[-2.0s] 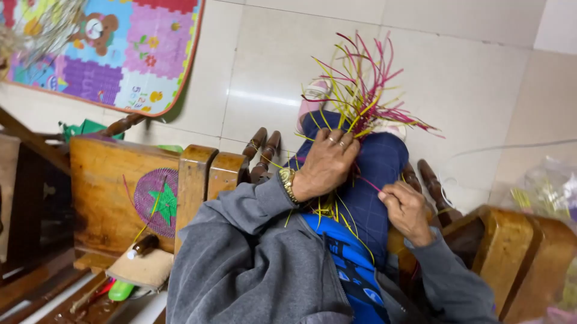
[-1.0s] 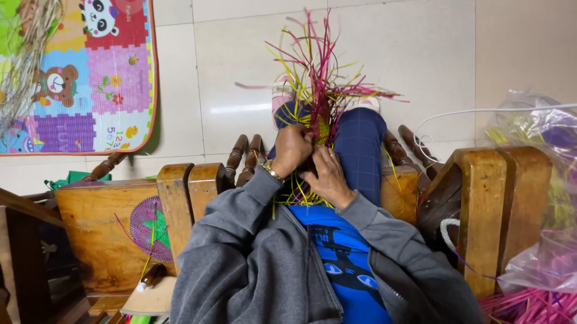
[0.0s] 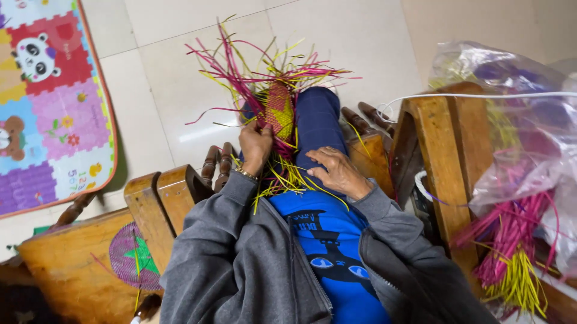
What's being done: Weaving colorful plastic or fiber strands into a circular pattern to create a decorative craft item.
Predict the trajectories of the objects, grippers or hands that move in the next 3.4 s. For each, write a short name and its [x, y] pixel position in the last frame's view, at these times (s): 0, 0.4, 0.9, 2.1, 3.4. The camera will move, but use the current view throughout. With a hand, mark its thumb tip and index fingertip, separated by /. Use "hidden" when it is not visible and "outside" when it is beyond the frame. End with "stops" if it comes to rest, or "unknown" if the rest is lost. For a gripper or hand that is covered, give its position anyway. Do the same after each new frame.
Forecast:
long pink strand: hidden hidden hidden [484, 228] [316, 175]
left hand: [268, 126]/[265, 126] [267, 124]/[263, 125] [264, 124]/[261, 132] [266, 130]/[250, 139] [280, 195]/[290, 196]
right hand: [309, 171]/[307, 155] [362, 204]/[361, 187] outside [504, 219]/[508, 213] [348, 164]/[345, 164]

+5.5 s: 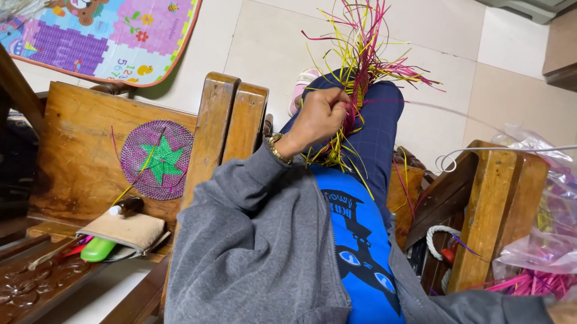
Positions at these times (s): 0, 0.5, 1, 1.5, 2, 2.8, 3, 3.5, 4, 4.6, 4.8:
pink and yellow woven piece with loose strands: [355, 101] [355, 101] [355, 101] [355, 101] [355, 101] [352, 99] [348, 98] [337, 97] stops
long pink strand: [419, 103] [392, 170] [419, 180] [371, 95] [377, 87] [415, 128] [424, 142] [407, 86] stops
left hand: [343, 108]/[352, 108] [362, 159]/[365, 154] [355, 137]/[352, 133] [358, 98]/[355, 100] [359, 90]/[361, 92] [353, 95]/[350, 98] [344, 95]/[343, 96] [321, 96]/[325, 97] [326, 90]/[327, 92] [320, 92]/[325, 96] [321, 92]/[327, 94]
right hand: [528, 231]/[544, 220] [378, 175]/[384, 160] [364, 136]/[363, 128] [369, 94]/[377, 85] [370, 81]/[373, 86] [367, 86]/[365, 80] [374, 80]/[369, 78] [339, 82]/[336, 82] stops

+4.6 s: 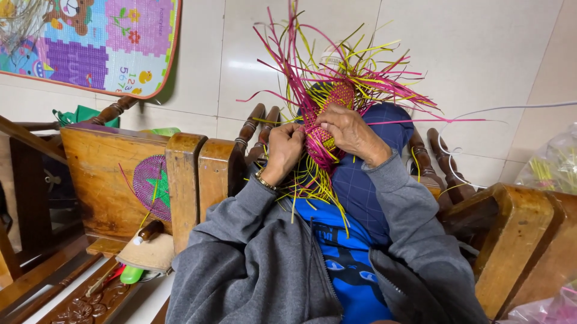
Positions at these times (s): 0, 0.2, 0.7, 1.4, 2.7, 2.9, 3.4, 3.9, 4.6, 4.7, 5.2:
left hand: [301, 129]/[308, 133] [302, 130]/[310, 131] [310, 128]/[313, 127] [310, 127]/[312, 128] [299, 134]/[306, 134] [302, 136]/[308, 135] [304, 131]/[310, 130] [313, 132]/[318, 127] [307, 132]/[306, 131] [303, 131]/[304, 129] [302, 131]/[305, 133]
right hand: [321, 122]/[315, 123] [321, 120]/[316, 120] [324, 120]/[318, 121] [322, 120]/[321, 119] [309, 140]/[302, 130] [307, 139]/[303, 129] [311, 143]/[307, 140] [314, 131]/[311, 124] [311, 129]/[306, 128] [307, 127]/[305, 126] [309, 141]/[308, 142]

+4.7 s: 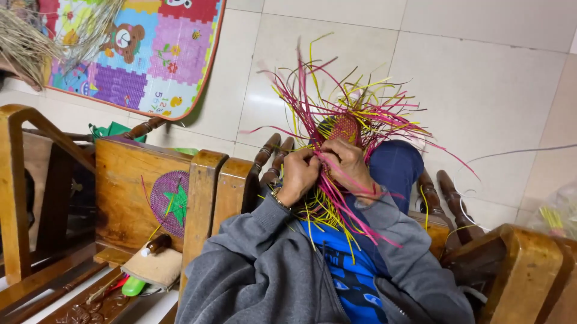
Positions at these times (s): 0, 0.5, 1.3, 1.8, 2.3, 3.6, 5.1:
right hand: [322, 152]/[320, 150] [323, 165]/[321, 166] [320, 172]/[321, 177] [328, 158]/[320, 158] [334, 179]/[333, 179] [325, 154]/[325, 151] [323, 148]/[314, 149]

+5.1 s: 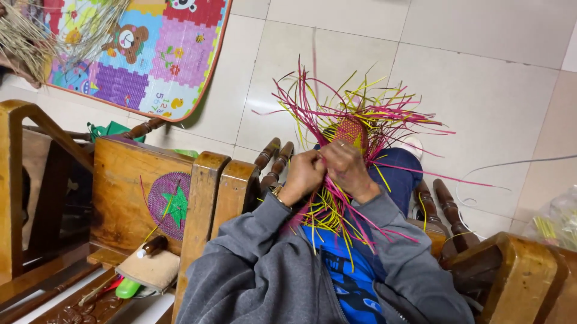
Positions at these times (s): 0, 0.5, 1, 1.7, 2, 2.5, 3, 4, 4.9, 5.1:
right hand: [329, 154]/[321, 154] [327, 165]/[325, 162] [330, 154]/[328, 153] [338, 164]/[345, 156] [341, 160]/[344, 161] [329, 144]/[331, 149] [335, 155]/[335, 153] [444, 137]/[438, 145] [331, 149]/[331, 146] [335, 152]/[333, 149]

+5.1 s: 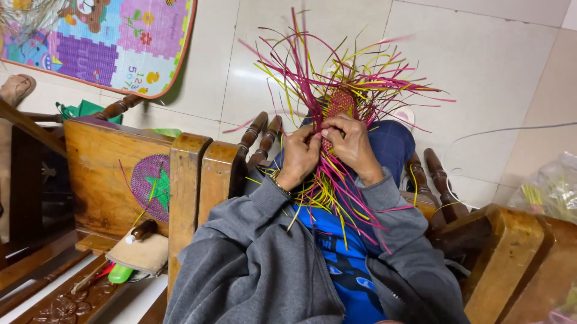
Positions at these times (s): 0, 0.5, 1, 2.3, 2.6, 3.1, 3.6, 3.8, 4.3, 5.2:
right hand: [323, 130]/[321, 127] [321, 133]/[317, 128] [329, 144]/[324, 140] [327, 140]/[325, 130] [319, 132]/[316, 125] [322, 127]/[316, 126] [329, 135]/[323, 133] [328, 126]/[320, 127] [326, 130]/[325, 129] [326, 125]/[320, 116]

